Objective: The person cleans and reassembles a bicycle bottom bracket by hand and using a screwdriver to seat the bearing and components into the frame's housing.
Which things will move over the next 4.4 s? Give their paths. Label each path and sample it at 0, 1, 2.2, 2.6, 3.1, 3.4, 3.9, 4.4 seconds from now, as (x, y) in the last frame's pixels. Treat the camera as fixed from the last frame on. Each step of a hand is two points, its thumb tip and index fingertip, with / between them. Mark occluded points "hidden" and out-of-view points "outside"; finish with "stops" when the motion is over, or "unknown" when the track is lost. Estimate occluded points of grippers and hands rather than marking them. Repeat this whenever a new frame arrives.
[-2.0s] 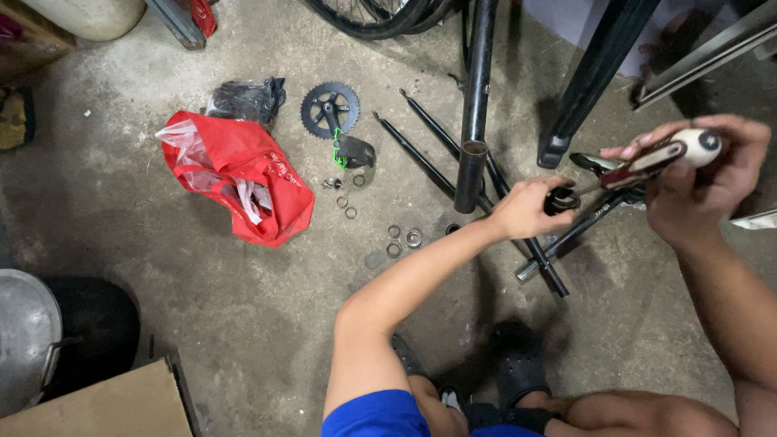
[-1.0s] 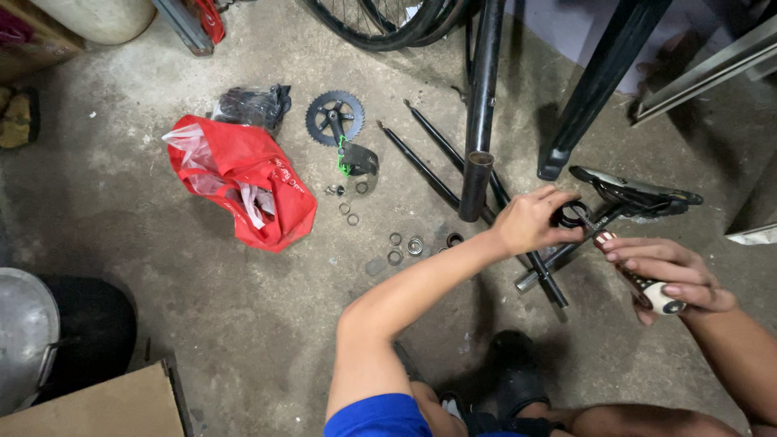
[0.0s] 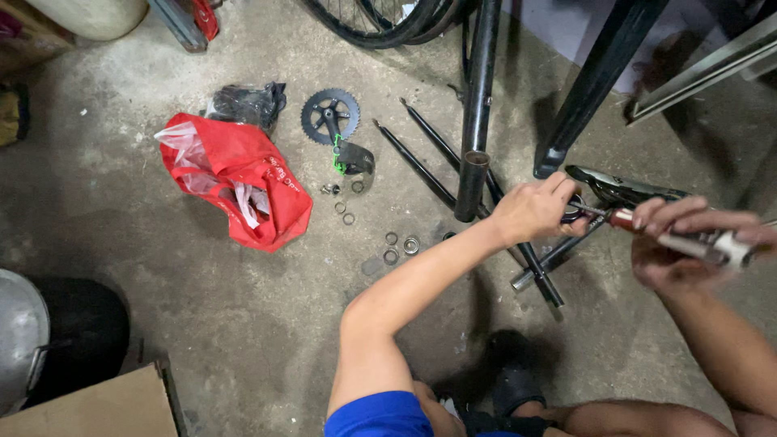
red and white screwdriver: (656, 231) (656, 271) (653, 230) (648, 222) (643, 223) (637, 211) (630, 222) (572, 217)
black bearing cup: (572, 209) (568, 219) (546, 192) (550, 196) hidden hidden hidden hidden
left hand: (588, 223)/(567, 191) (586, 241)/(566, 200) (535, 168)/(563, 200) (543, 175)/(568, 198) (574, 187)/(581, 204) (575, 186)/(581, 197) (570, 191)/(572, 199) (562, 230)/(575, 212)
right hand: (691, 268)/(720, 229) (719, 351)/(718, 308) (709, 279)/(725, 237) (703, 262)/(708, 232) (654, 236)/(684, 219) (645, 219)/(671, 199) (616, 196)/(647, 194) (537, 208)/(555, 203)

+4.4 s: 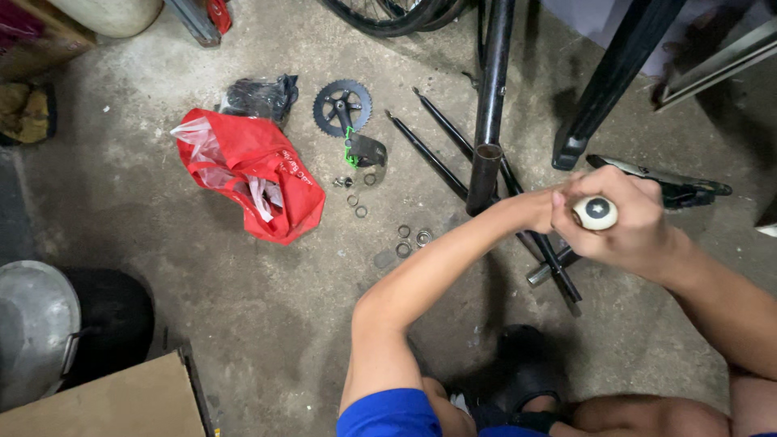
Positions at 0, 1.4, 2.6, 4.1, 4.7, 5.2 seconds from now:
red and white screwdriver: (594, 212) (668, 122) (719, 164) (721, 184) (719, 175) (717, 197)
black bearing cup: hidden (580, 177) (556, 189) (574, 164) (591, 168) (590, 171)
left hand: (583, 224)/(598, 206) (576, 151)/(594, 170) (545, 155)/(581, 187) (549, 141)/(594, 155) (571, 146)/(605, 152) (566, 147)/(607, 153)
right hand: (555, 202)/(575, 198) (692, 65)/(711, 62) (766, 149)/(762, 170) (748, 195)/(743, 191) (750, 199)/(749, 196) (740, 229)/(742, 228)

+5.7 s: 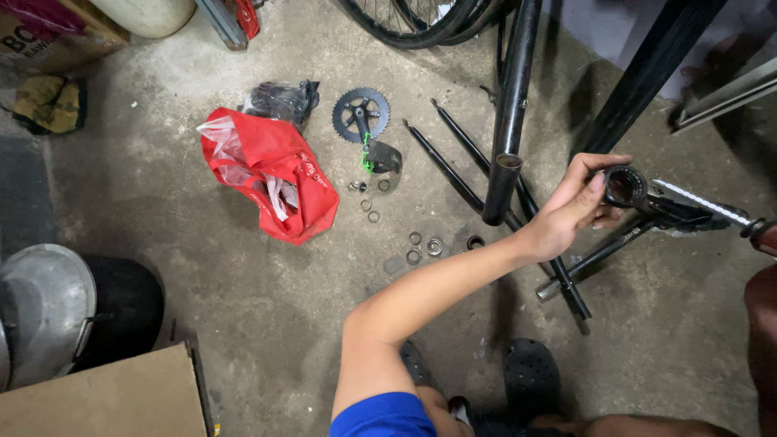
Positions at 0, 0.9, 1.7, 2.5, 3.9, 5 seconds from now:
red and white screwdriver: (743, 221) (728, 250) (716, 249) (636, 224) (696, 179) (691, 169)
black bearing cup: (624, 187) (632, 192) (632, 192) (595, 148) (592, 153) (596, 157)
left hand: (597, 178)/(624, 166) (609, 193)/(624, 175) (607, 193)/(622, 174) (574, 144)/(583, 133) (595, 120)/(611, 145) (600, 125)/(618, 153)
right hand: (766, 273)/(772, 275) (726, 307)/(753, 307) (709, 296)/(744, 291) (626, 273)/(655, 281) (675, 195)/(700, 160) (668, 183)/(695, 155)

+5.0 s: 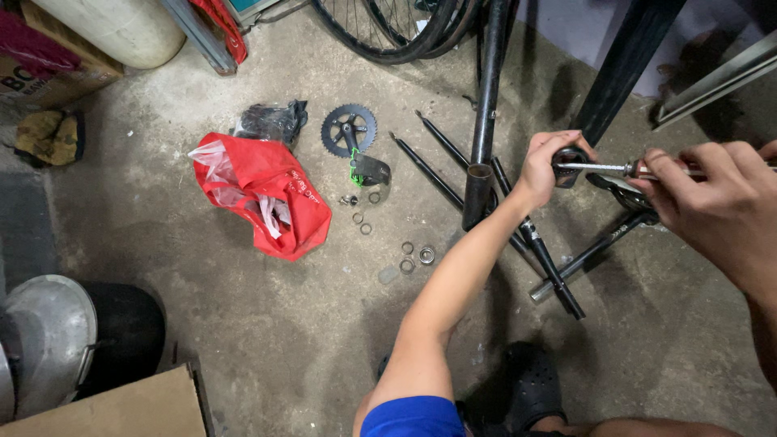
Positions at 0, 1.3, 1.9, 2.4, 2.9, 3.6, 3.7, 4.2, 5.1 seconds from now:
red and white screwdriver: (656, 170) (699, 147) (676, 190) (643, 205) (636, 200) (637, 199) (637, 201) (641, 198) (634, 190)
black bearing cup: (569, 161) (556, 134) (590, 141) (587, 143) (587, 136) (589, 138) (589, 138) (591, 139) (583, 136)
left hand: (571, 131)/(590, 157) (530, 112)/(570, 118) (577, 148)/(584, 117) (579, 156)/(581, 122) (575, 154)/(575, 121) (577, 158)/(575, 131) (577, 156)/(578, 128) (577, 152)/(581, 125) (548, 113)/(569, 125)
right hand: (636, 185)/(658, 157) (690, 159)/(705, 141) (680, 200)/(662, 194) (646, 225)/(641, 184) (639, 220)/(638, 176) (638, 215)/(638, 176) (636, 214)/(637, 176) (640, 213)/(643, 173) (634, 207)/(641, 163)

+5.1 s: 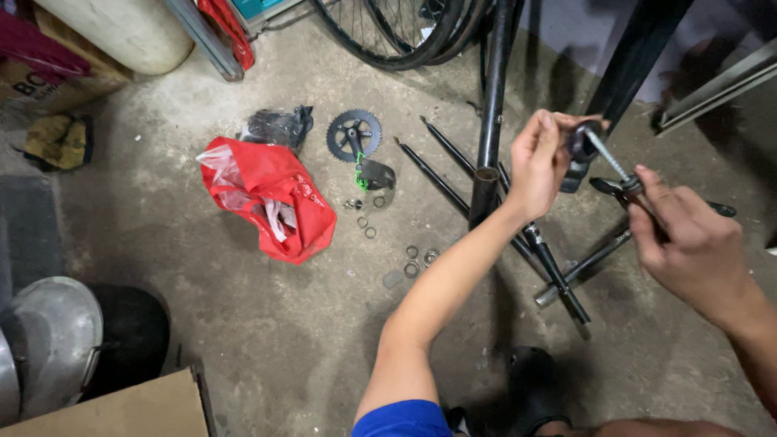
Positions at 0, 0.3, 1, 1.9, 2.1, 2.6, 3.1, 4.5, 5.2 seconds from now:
red and white screwdriver: (637, 194) (636, 198) (620, 201) (610, 191) (610, 183) (631, 179) (628, 187) (624, 186) (618, 211)
black bearing cup: (586, 141) (590, 142) (567, 156) (583, 127) (586, 119) (593, 120) (581, 132) (584, 131) (554, 114)
left hand: (552, 119)/(573, 131) (569, 120)/(585, 115) (559, 129)/(593, 127) (558, 99)/(593, 114) (557, 95)/(589, 114) (573, 95)/(609, 74) (572, 88)/(604, 123) (586, 92)/(602, 119) (545, 96)/(551, 104)
right hand: (638, 210)/(644, 167) (634, 214)/(640, 169) (620, 218)/(620, 180) (608, 206)/(623, 161) (606, 198)/(622, 154) (627, 188)/(636, 156) (627, 194)/(633, 164) (618, 190)/(628, 162) (616, 221)/(616, 187)

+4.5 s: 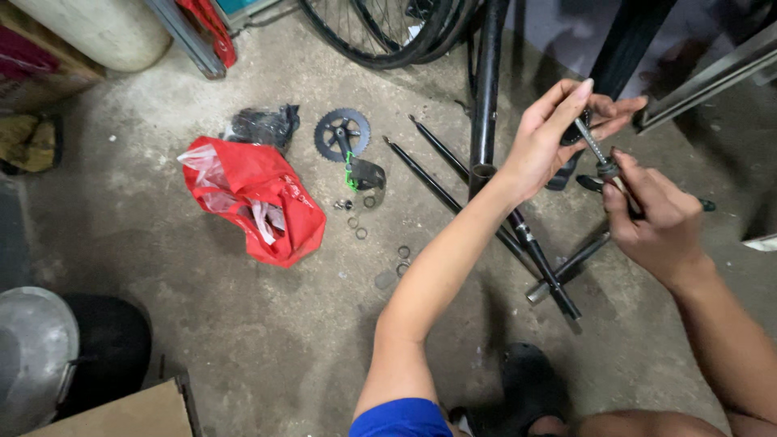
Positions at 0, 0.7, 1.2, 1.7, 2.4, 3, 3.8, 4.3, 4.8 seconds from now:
red and white screwdriver: (614, 180) (608, 204) (607, 200) (609, 198) (615, 224) (617, 225) (606, 249) (622, 243) (607, 223)
black bearing cup: (575, 126) (546, 110) (572, 134) (576, 140) (557, 186) (560, 182) hidden hidden hidden
left hand: (577, 88)/(592, 115) (536, 91)/(543, 99) (552, 118)/(566, 127) (557, 121)/(571, 130) (598, 209)/(593, 171) (574, 208)/(591, 165) (593, 227)/(568, 204) (605, 261)/(594, 209) (591, 237)/(587, 219)
right hand: (608, 184)/(618, 156) (606, 215)/(606, 181) (600, 210)/(615, 178) (602, 208)/(614, 178) (611, 233)/(611, 195) (612, 236)/(614, 200) (608, 266)/(609, 231) (620, 258)/(630, 237) (593, 241)/(600, 200)

